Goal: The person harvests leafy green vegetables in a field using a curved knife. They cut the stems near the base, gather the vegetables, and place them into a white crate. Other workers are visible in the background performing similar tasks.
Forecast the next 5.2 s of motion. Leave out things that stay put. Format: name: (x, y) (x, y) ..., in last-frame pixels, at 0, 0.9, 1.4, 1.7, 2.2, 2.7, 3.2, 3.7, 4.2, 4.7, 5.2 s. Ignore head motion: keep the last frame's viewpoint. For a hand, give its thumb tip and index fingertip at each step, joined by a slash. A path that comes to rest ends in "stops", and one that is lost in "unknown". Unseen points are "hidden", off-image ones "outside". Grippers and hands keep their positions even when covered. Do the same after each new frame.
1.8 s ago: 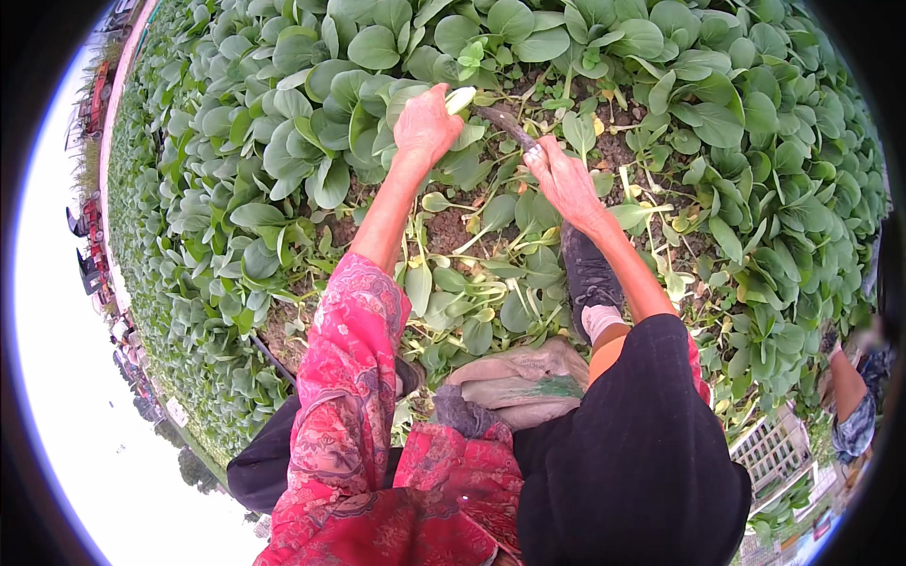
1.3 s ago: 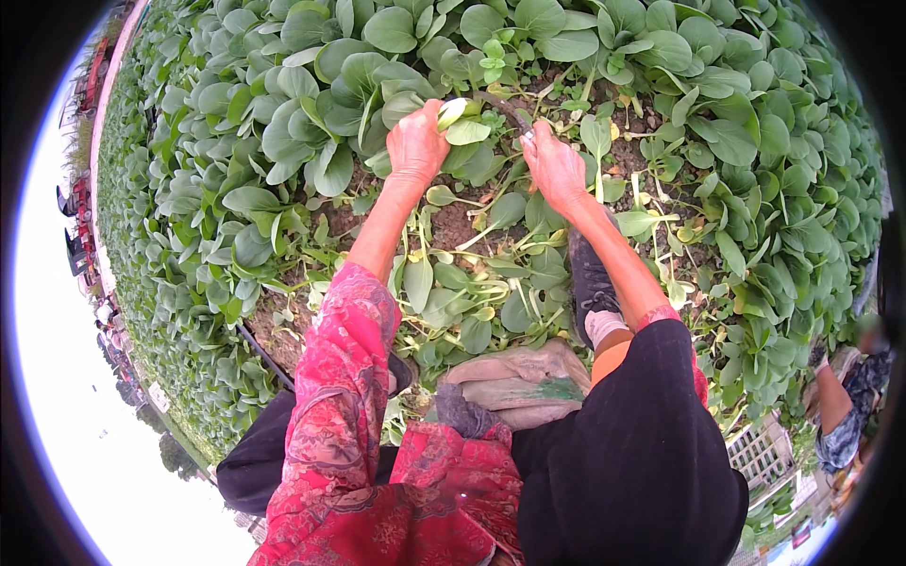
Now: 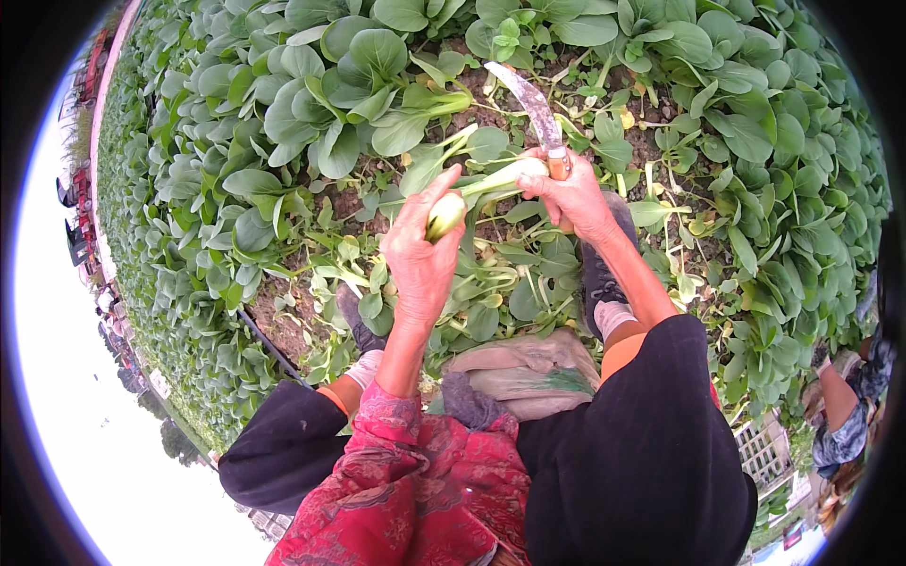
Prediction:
curved knife with wooden handle: (539, 113) (492, 113) (502, 118) (504, 117) (553, 113) (589, 85) (558, 51) (573, 75) (607, 99) (666, 110) (646, 94)
bunch of bok choy: (443, 218) (414, 138) (425, 155) (425, 157) (484, 222) (537, 109) (460, 49) (461, 103) (473, 169) (606, 98) (573, 44)
left hand: (466, 211)/(453, 172) (420, 137)/(416, 95) (436, 157)/(429, 131) (431, 169)/(414, 147) (503, 244)/(488, 189) (537, 119)/(551, 88) (464, 47)/(477, 36) (470, 118)/(489, 84) (503, 198)/(488, 155) (601, 108)/(631, 72) (573, 36)/(607, 26)
right hand: (522, 179)/(523, 161) (508, 146)/(522, 137) (517, 152)/(525, 141) (515, 156)/(518, 139) (540, 176)/(548, 152) (600, 110)/(597, 125) (564, 64)/(571, 78) (571, 102)/(583, 102) (590, 151)/(596, 139) (671, 129)/(652, 140) (649, 123)/(658, 132)

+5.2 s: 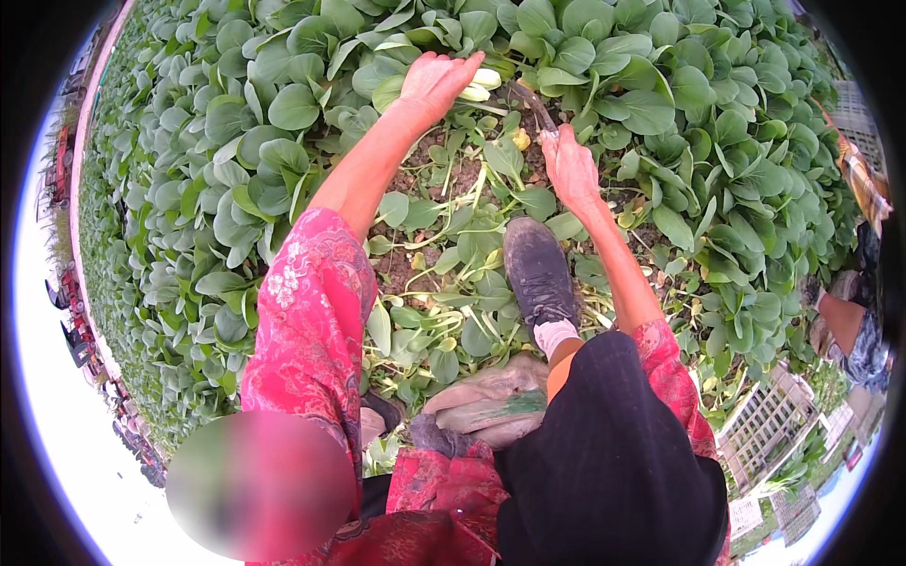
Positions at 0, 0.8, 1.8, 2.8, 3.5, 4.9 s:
curved knife with wooden handle: (535, 108) (530, 95) (519, 115) (443, 132) (347, 165) (372, 121)
bunch of bok choy: (453, 85) (426, 119) (449, 274) (390, 180) (300, 230) (309, 331)
left hand: (451, 77)/(480, 54) (427, 122)/(438, 96) (454, 293)/(428, 238) (384, 204)/(365, 151) (294, 237)/(291, 208) (326, 356)/(296, 332)
right hand: (545, 135)/(559, 139) (538, 112)/(549, 111) (489, 211)/(491, 168) (448, 176)/(463, 175) (364, 180)/(375, 171) (386, 200)/(391, 187)

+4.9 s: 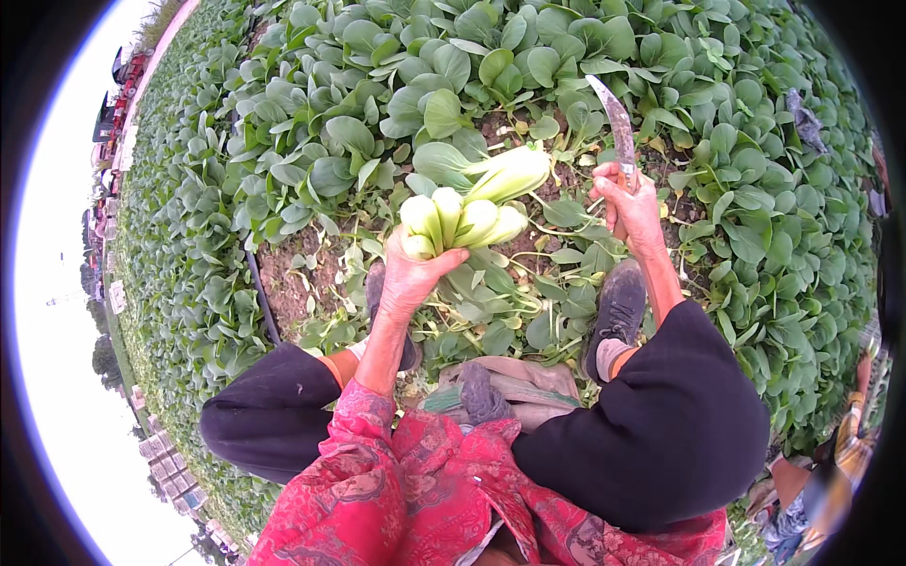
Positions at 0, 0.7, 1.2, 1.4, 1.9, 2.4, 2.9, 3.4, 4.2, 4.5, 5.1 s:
curved knife with wooden handle: (619, 127) (353, 167) (198, 254) (171, 240) (145, 345) (189, 338) (205, 335) (254, 305) (330, 226) (345, 198) (347, 222)
bunch of bok choy: (462, 226) (416, 318) (344, 341) (332, 346) (290, 393) (302, 387) (317, 372) (357, 372) outside outside outside
left hand: (461, 257)/(446, 219) (423, 368)/(396, 321) (358, 379)/(314, 334) (343, 385)/(303, 335) (291, 435)/(246, 380) (291, 416)/(271, 372) (313, 404)/(279, 363) (354, 406)/(338, 359) outside outside outside
right hand: (591, 180)/(592, 175) (467, 263)/(480, 240) (266, 336)/(256, 264) (251, 319)/(237, 268) (229, 405)/(207, 345) (243, 385)/(237, 341) (269, 366)/(248, 344) (285, 327)/(287, 311) (357, 217)/(346, 208) (370, 190)/(357, 183) (372, 208)/(349, 204)

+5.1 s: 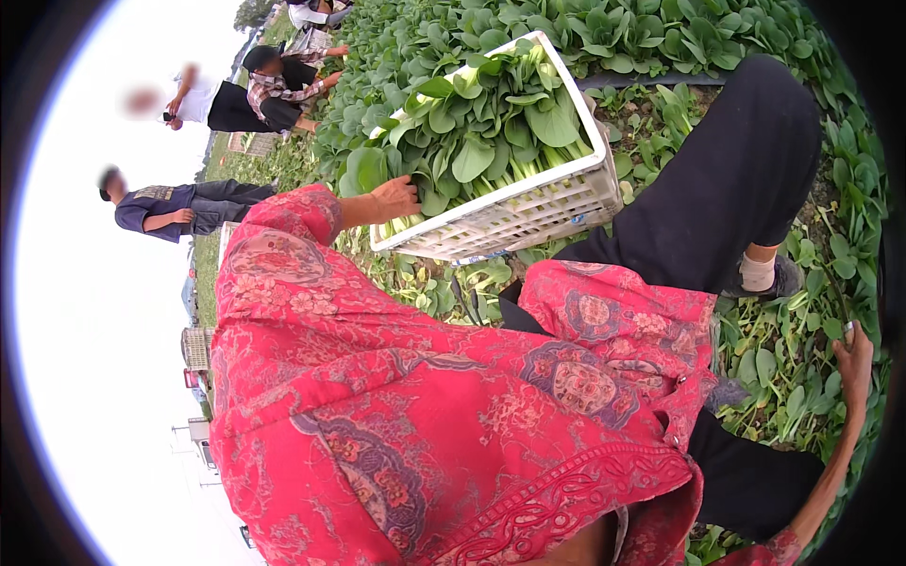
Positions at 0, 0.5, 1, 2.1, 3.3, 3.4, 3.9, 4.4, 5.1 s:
curved knife with wooden handle: (844, 311) (824, 305) (834, 311) (837, 324) hidden hidden (722, 529) (732, 528) (739, 531)
bunch of bok choy: (385, 191) (378, 195) (401, 179) (401, 181) hidden hidden hidden hidden hidden
bunch of bok choy: hidden hidden hidden hidden hidden hidden hidden (758, 552) (765, 525)
left hand: (395, 208)/(411, 208) (383, 229)/(365, 213) (432, 176)/(415, 169) (415, 183)/(386, 181) (862, 275)/(872, 292) (865, 322)/(870, 340) (791, 459)/(785, 471) (754, 536)/(743, 553) (769, 523)/(766, 530)
right hand: (842, 350)/(851, 325) (828, 346)/(840, 335) (835, 350)/(844, 339) (834, 358)/(842, 332) (754, 547)/(738, 559) (741, 548)/(727, 556) (722, 524)/(714, 523) (729, 520)/(722, 526) (735, 527)/(734, 520)

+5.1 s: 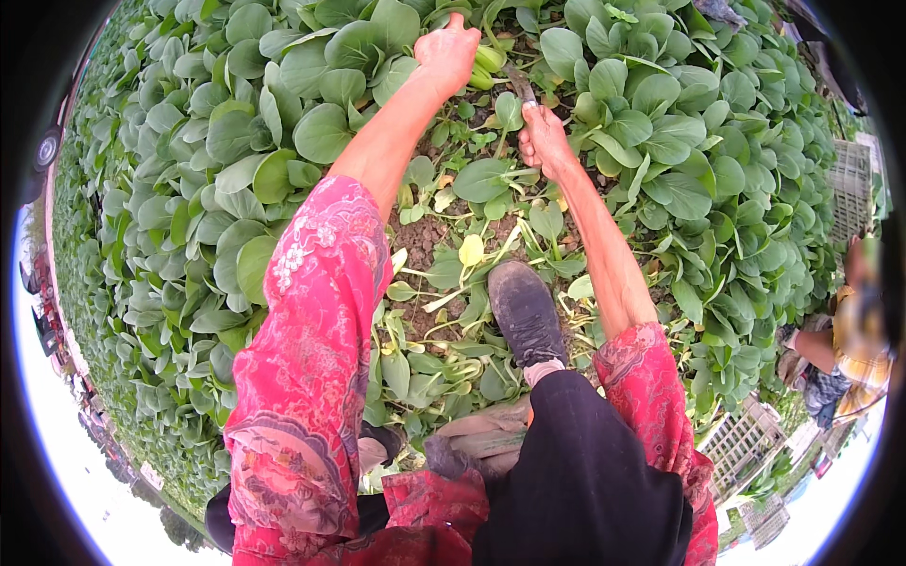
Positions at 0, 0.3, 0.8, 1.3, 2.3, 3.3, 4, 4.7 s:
curved knife with wooden handle: (521, 88) (518, 89) (513, 104) (520, 62) (594, 115) (517, 136) (492, 156) (525, 147)
bunch of bok choy: (467, 59) (467, 61) (457, 68) (463, 97) (475, 190) (492, 283) (459, 245) (465, 262)
left hand: (458, 58)/(468, 44) (455, 63)/(468, 46) (451, 85)/(455, 66) (456, 117)/(453, 94) (484, 188)/(510, 166) (492, 212)/(533, 263) (484, 248)/(469, 218) (451, 218)/(485, 204)
right hand: (525, 105)/(524, 120) (517, 106)/(522, 122) (517, 128)/(532, 128) (514, 88)/(516, 101) (544, 170)/(553, 165) (513, 220)/(502, 183) (504, 223)/(504, 208) (518, 213)/(515, 188)

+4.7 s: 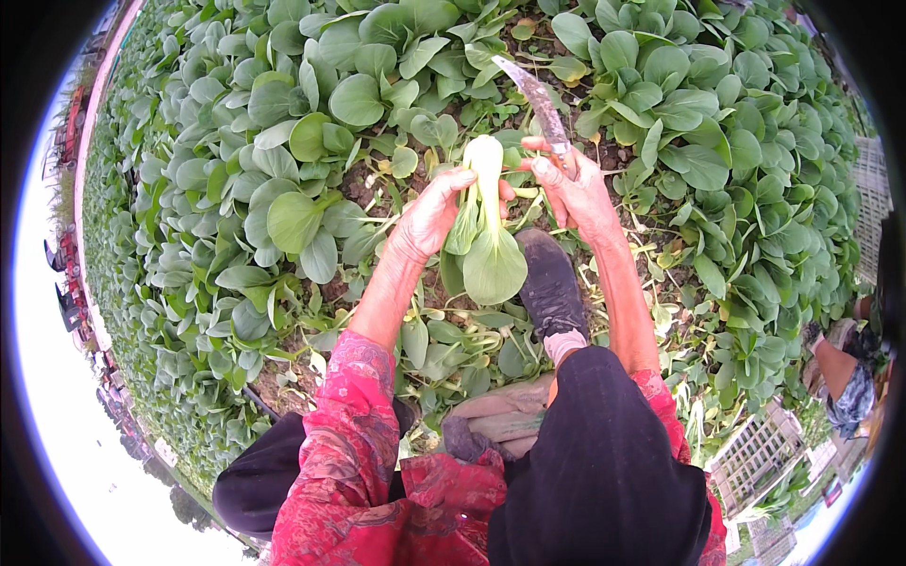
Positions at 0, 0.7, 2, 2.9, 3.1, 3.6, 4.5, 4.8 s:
curved knife with wooden handle: (542, 110) (497, 158) (545, 76) (584, 82) (559, 83) (554, 94) (516, 48) (511, 51)
bunch of bok choy: (484, 212) (497, 197) (456, 83) (457, 165) (421, 181) (496, 178) (430, 57) (429, 61)
left hand: (471, 168)/(506, 164) (524, 204)/(526, 179) (458, 95)/(463, 72) (487, 180)/(483, 153) (463, 185)/(450, 141) (513, 206)/(511, 167) (439, 52)/(452, 30) (440, 56)/(447, 45)
right hand: (537, 170)/(534, 150) (534, 188)/(544, 177) (551, 94)/(566, 102) (556, 150)/(557, 113) (539, 147)/(548, 133) (543, 153)/(547, 154) (517, 59)/(528, 73) (517, 66)/(529, 80)

